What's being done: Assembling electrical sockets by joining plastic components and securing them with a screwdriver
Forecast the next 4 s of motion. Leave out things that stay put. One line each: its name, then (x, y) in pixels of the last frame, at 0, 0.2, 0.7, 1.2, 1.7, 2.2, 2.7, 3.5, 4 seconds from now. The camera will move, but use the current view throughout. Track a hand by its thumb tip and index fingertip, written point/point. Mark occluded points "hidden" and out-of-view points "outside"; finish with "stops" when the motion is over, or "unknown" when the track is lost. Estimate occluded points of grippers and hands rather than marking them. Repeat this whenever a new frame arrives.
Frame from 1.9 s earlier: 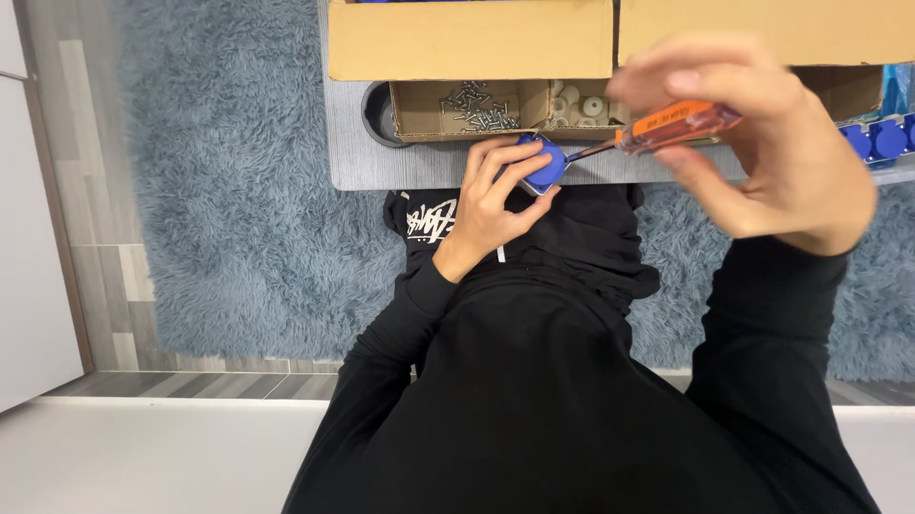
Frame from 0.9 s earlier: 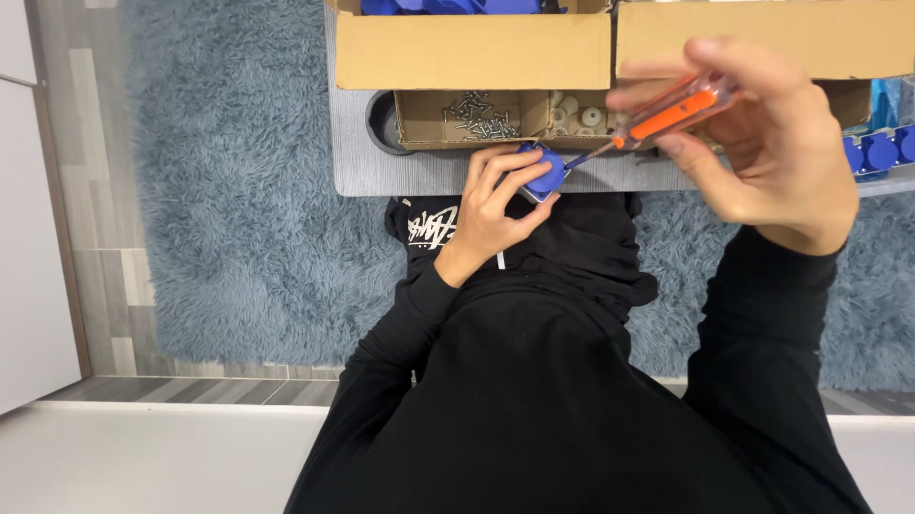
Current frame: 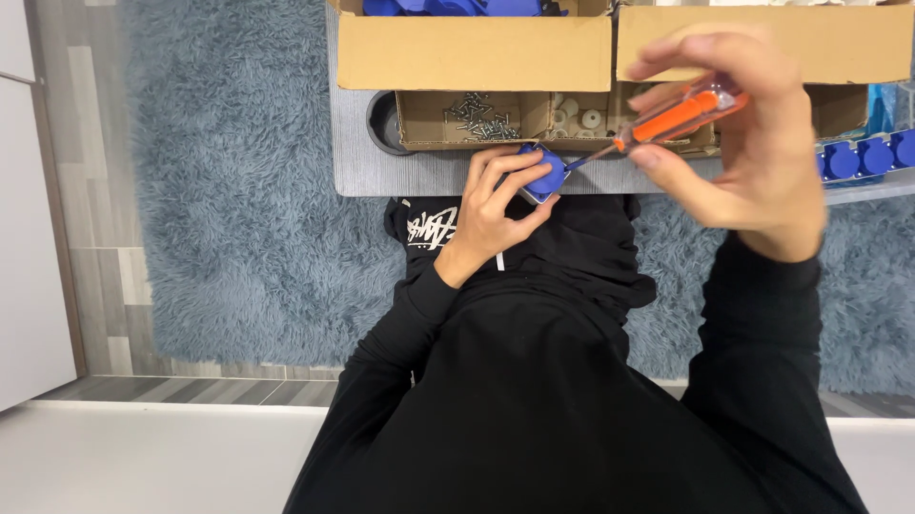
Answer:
orange-handled screwdriver: (658, 126) (656, 139) (655, 132) (652, 137) (649, 127) (654, 128) (651, 147) (657, 138) (655, 130)
right hand: (637, 149)/(690, 48) (661, 163)/(685, 76) (600, 122)/(682, 76) (645, 163)/(669, 88) (645, 149)/(665, 69) (601, 128)/(679, 72) (664, 161)/(662, 103) (672, 152)/(676, 89) (614, 127)/(684, 77)

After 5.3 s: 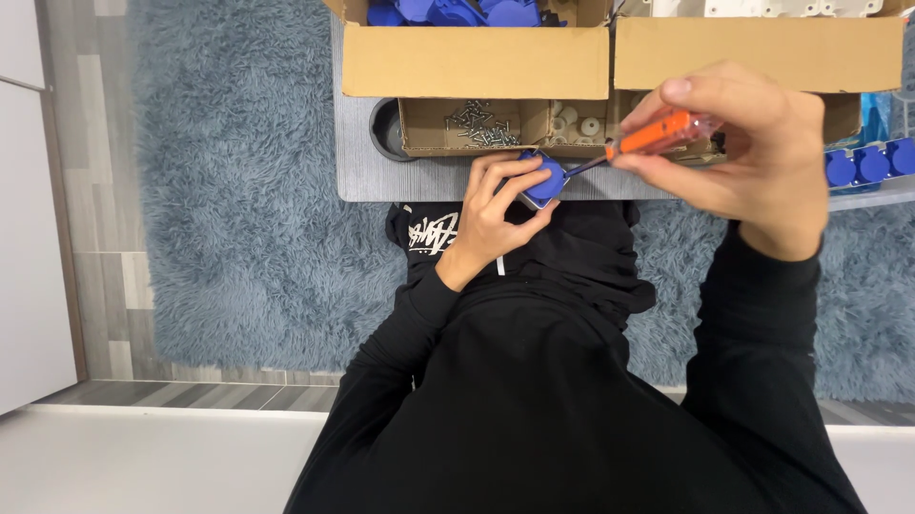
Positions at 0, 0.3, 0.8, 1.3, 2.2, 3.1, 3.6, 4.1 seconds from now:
right hand: (614, 164)/(669, 89) (608, 116)/(688, 70) (614, 166)/(669, 85) (603, 146)/(674, 79) (596, 146)/(684, 76) (608, 125)/(709, 77) (633, 172)/(665, 103) (593, 154)/(696, 99)

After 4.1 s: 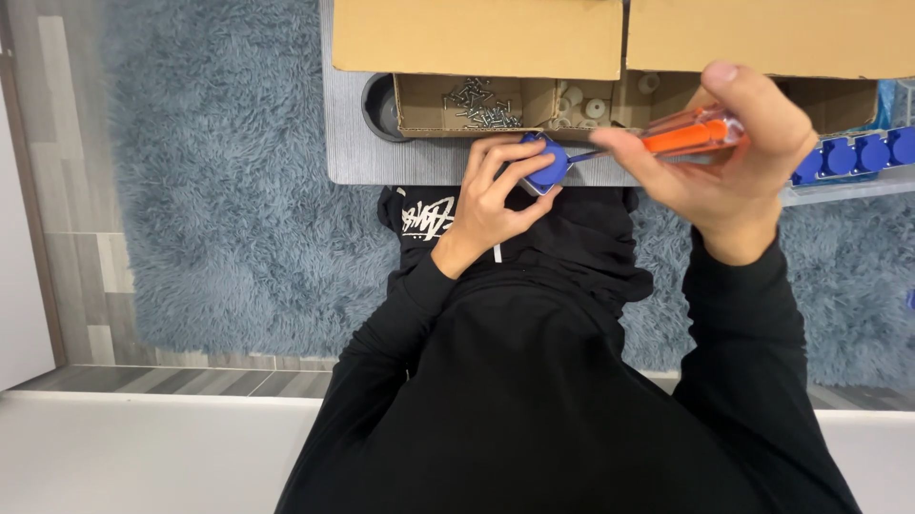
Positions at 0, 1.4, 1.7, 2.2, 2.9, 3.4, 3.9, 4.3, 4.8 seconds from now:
orange-handled screwdriver: (661, 141) (598, 117) (592, 116) (652, 131) (657, 138) (654, 138) (653, 139) (659, 138) (661, 137)
left hand: (560, 182)/(550, 157) (571, 188)/(549, 152) (515, 243)/(507, 224) (399, 291)/(417, 298) (420, 310)/(441, 347) (393, 289)/(412, 318) (398, 287)/(415, 312) (404, 285)/(419, 306) (401, 296)/(414, 313)
right hand: (602, 138)/(721, 80) (592, 129)/(642, 104) (580, 125)/(625, 104) (673, 141)/(737, 131) (687, 148)/(750, 141) (692, 153)/(752, 146) (690, 155)/(748, 145) (701, 154)/(758, 144) (706, 152)/(765, 144)

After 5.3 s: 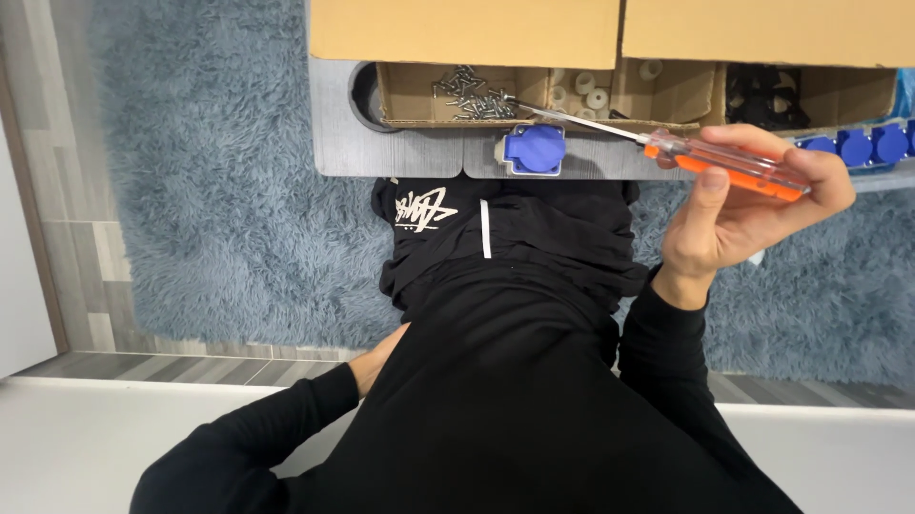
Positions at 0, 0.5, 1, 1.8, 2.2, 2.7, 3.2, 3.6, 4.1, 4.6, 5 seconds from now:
orange-handled screwdriver: (666, 147) (684, 152) (703, 174) (708, 189) (709, 195) (713, 211) (738, 207) (738, 186) (726, 173) (723, 173) (724, 164)
blue and white electrical socket: (535, 150) (535, 150) (535, 150) (535, 150) (535, 150) (535, 150) (535, 150) (548, 164) stops
small metal screw: (509, 99) (524, 102) (508, 135) (493, 179) (498, 180) (519, 201) (570, 200) (586, 177) (589, 177) (598, 182) (604, 181)
left hand: (429, 316)/(439, 329) (429, 319)/(435, 329) (425, 210)/(430, 207) (491, 185)/(500, 174) (497, 184)/(506, 172) (515, 205)/(524, 195) (537, 203)/(538, 171) (539, 188)/(534, 155) stops
right hand: (719, 170)/(784, 162) (745, 175)/(812, 166) (790, 191)/(858, 176) (805, 201)/(866, 169) (814, 216)/(893, 190) (782, 226)/(880, 204) (755, 215)/(881, 168) (746, 197)/(874, 156) (686, 169)/(827, 120) (704, 197)/(776, 115) (690, 191)/(786, 97)

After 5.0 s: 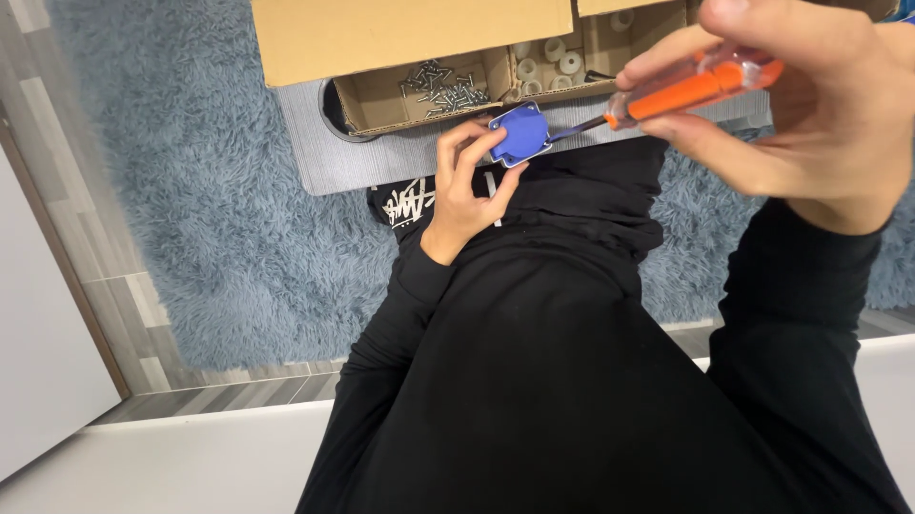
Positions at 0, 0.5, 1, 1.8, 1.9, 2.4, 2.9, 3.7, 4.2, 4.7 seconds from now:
orange-handled screwdriver: (669, 97) (657, 109) (657, 83) (642, 113) (640, 100) (638, 97) (629, 95) (636, 130) stops
right hand: (646, 132)/(712, 8) (594, 140)/(693, 32) (622, 124)/(653, 10) (642, 147)/(655, 33) (623, 132)/(649, 25) (604, 141)/(632, 41) (593, 122)/(633, 37) (625, 142)/(632, 76) (579, 152)/(642, 87) (589, 157)/(640, 67)

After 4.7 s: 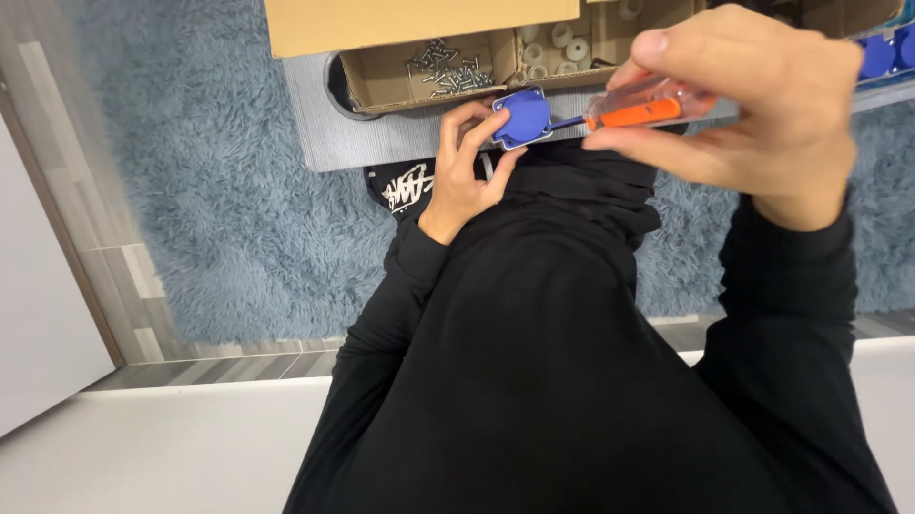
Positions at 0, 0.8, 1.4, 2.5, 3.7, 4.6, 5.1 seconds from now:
orange-handled screwdriver: (629, 110) (604, 104) (594, 122) (600, 107) (617, 109) (615, 110) (602, 119)
right hand: (584, 138)/(638, 45) (571, 128)/(598, 49) (613, 116)/(575, 71) (595, 128)/(593, 58) (551, 96)/(603, 52) (546, 97)/(604, 46) (602, 147)/(587, 98)

